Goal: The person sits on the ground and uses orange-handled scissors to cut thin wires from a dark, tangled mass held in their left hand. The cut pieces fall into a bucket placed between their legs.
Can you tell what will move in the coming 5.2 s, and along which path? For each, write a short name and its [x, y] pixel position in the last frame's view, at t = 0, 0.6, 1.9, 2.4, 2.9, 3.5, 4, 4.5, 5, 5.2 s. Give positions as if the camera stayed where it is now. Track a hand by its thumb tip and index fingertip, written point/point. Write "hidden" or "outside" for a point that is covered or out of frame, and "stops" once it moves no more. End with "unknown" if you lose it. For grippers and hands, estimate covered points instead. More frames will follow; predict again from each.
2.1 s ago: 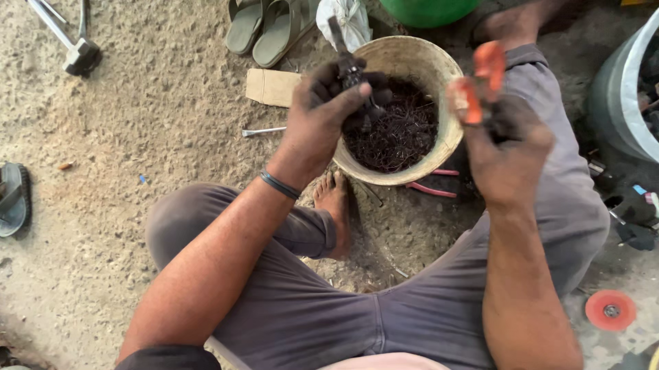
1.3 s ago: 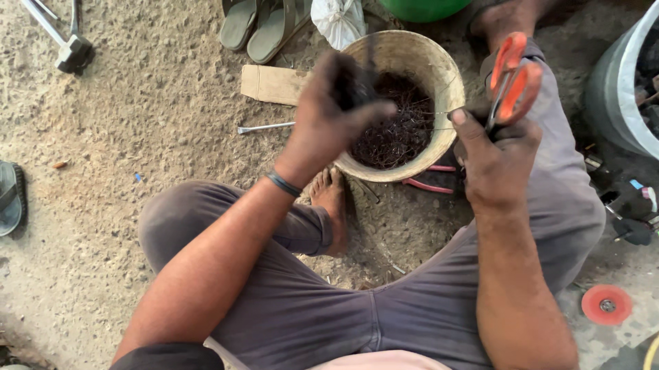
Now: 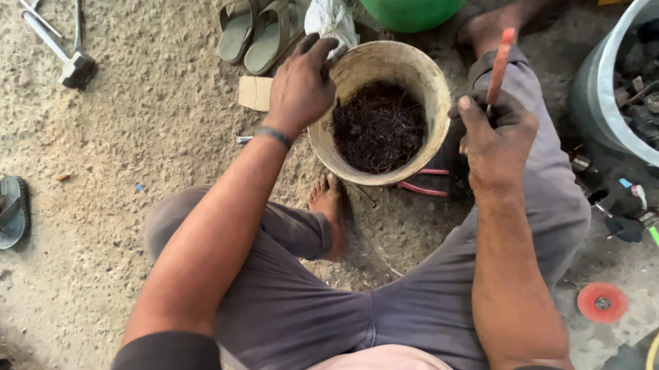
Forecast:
orange-handled scissors: [495, 87] [499, 90] [553, 134] [496, 132] [500, 145] [503, 150] [499, 156] [503, 158] [507, 148] [505, 147]
dark wire-wound motor armature: [327, 66] [334, 56] [352, 70] [365, 120] [381, 121] [388, 129] [385, 133] [387, 131] [392, 129] [391, 136]
left hand: [320, 74]/[332, 44] [346, 81]/[350, 69] [368, 96]/[366, 58] [376, 151]/[377, 92] [381, 150]/[388, 95] [396, 166]/[392, 110] [398, 165]/[395, 106] [400, 166]/[387, 104] [396, 160]/[390, 98] [401, 170]/[385, 105]
right hand: [463, 104]/[465, 110] [466, 101]/[466, 114] [479, 121]/[463, 124] [432, 131]/[434, 121] [434, 143]/[447, 133] [429, 146]/[442, 140] [423, 148]/[436, 140] [429, 141]/[439, 140] [437, 136]/[447, 141] [439, 137]/[445, 143]

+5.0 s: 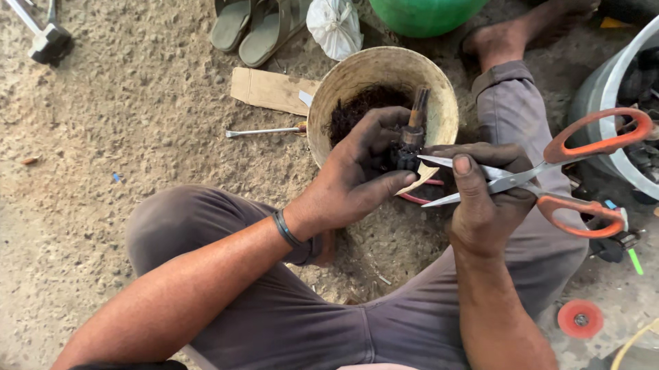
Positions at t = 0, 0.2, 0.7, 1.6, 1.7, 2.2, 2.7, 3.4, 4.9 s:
orange-handled scissors: [533, 177] [529, 175] [507, 170] [508, 166] [498, 158] [499, 150] [442, 144] [446, 139] [491, 133]
dark wire-wound motor armature: [410, 147] [409, 154] [401, 152] [400, 152] [401, 152] [399, 146] [373, 129] [378, 137] [402, 153]
left hand: [413, 181]/[410, 114] [416, 191]/[404, 120] [421, 187]/[399, 119] [416, 186]/[394, 115] [416, 187]/[396, 117] [396, 159]/[400, 121] [386, 146]/[378, 98] [380, 157]/[387, 113] [406, 200]/[410, 147]
right hand: [459, 158]/[467, 162] [458, 158]/[463, 164] [458, 157]/[460, 162] [449, 156]/[455, 158] [446, 153]/[448, 154] [465, 144]/[454, 175] [404, 181]/[405, 166] [428, 170]/[430, 162] [442, 152]/[445, 151]

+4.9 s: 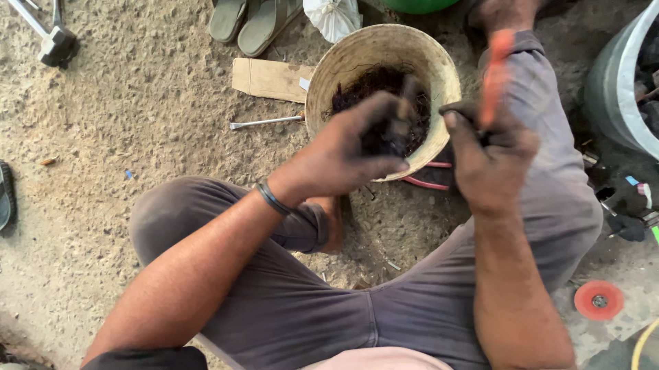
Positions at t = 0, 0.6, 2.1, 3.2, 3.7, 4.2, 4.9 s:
orange-handled scissors: [491, 98] [571, 90] [543, 102] [424, 145] [479, 102] [468, 113] [529, 80]
dark wire-wound motor armature: [397, 123] [381, 124] [351, 86] [374, 120] [394, 124] [387, 108] [345, 73]
left hand: [404, 172]/[406, 117] [379, 161]/[390, 113] [363, 107]/[343, 70] [381, 150]/[385, 100] [393, 163]/[393, 114] [400, 138]/[378, 87] [377, 84]/[368, 63]
right hand: [441, 122]/[444, 120] [518, 92]/[524, 96] [500, 106]/[503, 110] [414, 141]/[428, 114] [432, 132]/[442, 116] [431, 132]/[441, 124] [472, 104]/[477, 114]

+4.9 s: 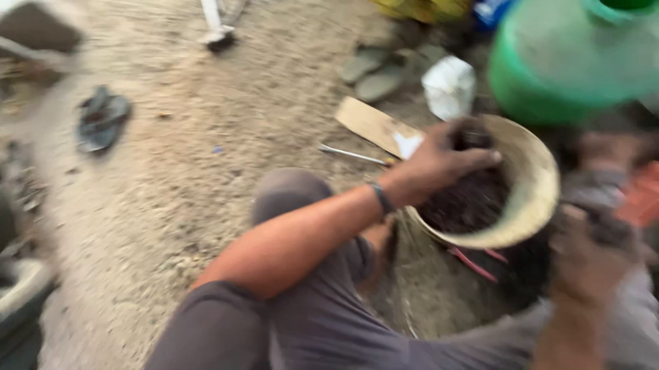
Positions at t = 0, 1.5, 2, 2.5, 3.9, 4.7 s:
orange-handled scissors: [630, 211] [485, 208] [522, 204] [580, 201] [557, 214] [558, 221]
dark wire-wound motor armature: [472, 139] [478, 155] [495, 163] [500, 210] [490, 174] [465, 207]
left hand: [500, 158]/[493, 139] [488, 165]/[492, 145] [503, 195]/[529, 170] [494, 233]/[502, 219] [499, 192]/[506, 175] [457, 225]/[482, 203]
right hand: [562, 210]/[564, 221] [460, 227]/[460, 215] [483, 213]/[487, 204] [539, 197]/[549, 199] [501, 210]/[520, 210] [507, 218]/[519, 220]

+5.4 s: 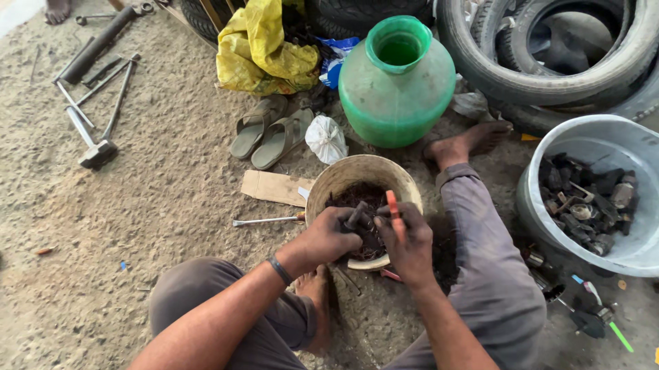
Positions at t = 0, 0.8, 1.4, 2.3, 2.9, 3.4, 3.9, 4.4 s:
orange-handled scissors: [396, 220] [395, 209] [478, 230] [458, 232] [452, 233] [452, 228] [447, 227] [452, 231]
dark wire-wound motor armature: [357, 219] [321, 194] [366, 194] [375, 212] stops
left hand: [361, 244]/[371, 232] [334, 213]/[334, 181] [364, 217]/[364, 177] [382, 237]/[382, 198] [387, 239]/[378, 208] [387, 242]/[377, 204] stops
right hand: [380, 222]/[388, 203] [378, 215]/[387, 200] [421, 219]/[422, 212] [406, 224]/[410, 218] [407, 222]/[410, 221] [410, 222]/[413, 218] [408, 223]/[409, 220] [402, 227]/[406, 222]

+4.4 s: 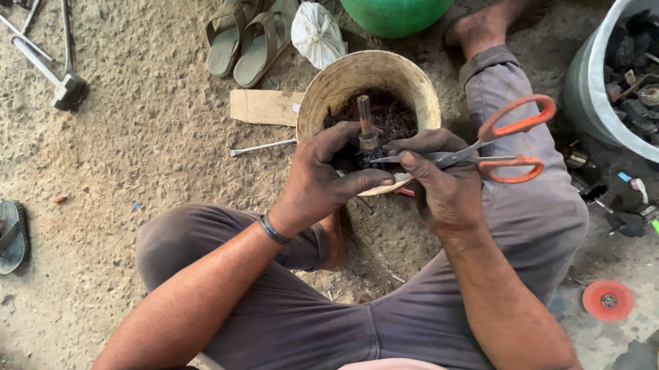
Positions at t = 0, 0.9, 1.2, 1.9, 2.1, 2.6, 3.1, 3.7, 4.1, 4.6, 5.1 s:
orange-handled scissors: [470, 153] [478, 146] [473, 148] [448, 145] [448, 144] [454, 147] [436, 143] [417, 115] [493, 94] [512, 103] [448, 119]
dark wire-wound motor armature: [369, 144] [370, 149] [372, 148] [370, 145] [379, 153] [335, 99] [363, 130] [329, 103] [357, 118] [351, 111] [389, 126]
left hand: [387, 182]/[373, 130] [389, 179]/[370, 130] [389, 178]/[371, 130] [388, 181]/[379, 131] [388, 186]/[387, 144] [344, 119]/[336, 88] [371, 152]/[364, 121] [309, 92]/[329, 85] [368, 148]/[367, 117] [371, 128]/[344, 86] [402, 146]/[386, 113]
right hand: [404, 155]/[410, 146] [418, 145]/[426, 140] [416, 144]/[420, 141] [406, 147]/[405, 144] [430, 127]/[410, 142] [410, 145]/[398, 162] [375, 161]/[386, 152] [392, 147]/[394, 144] [446, 109]/[460, 120] [476, 116]/[476, 118] [420, 122]/[417, 116]

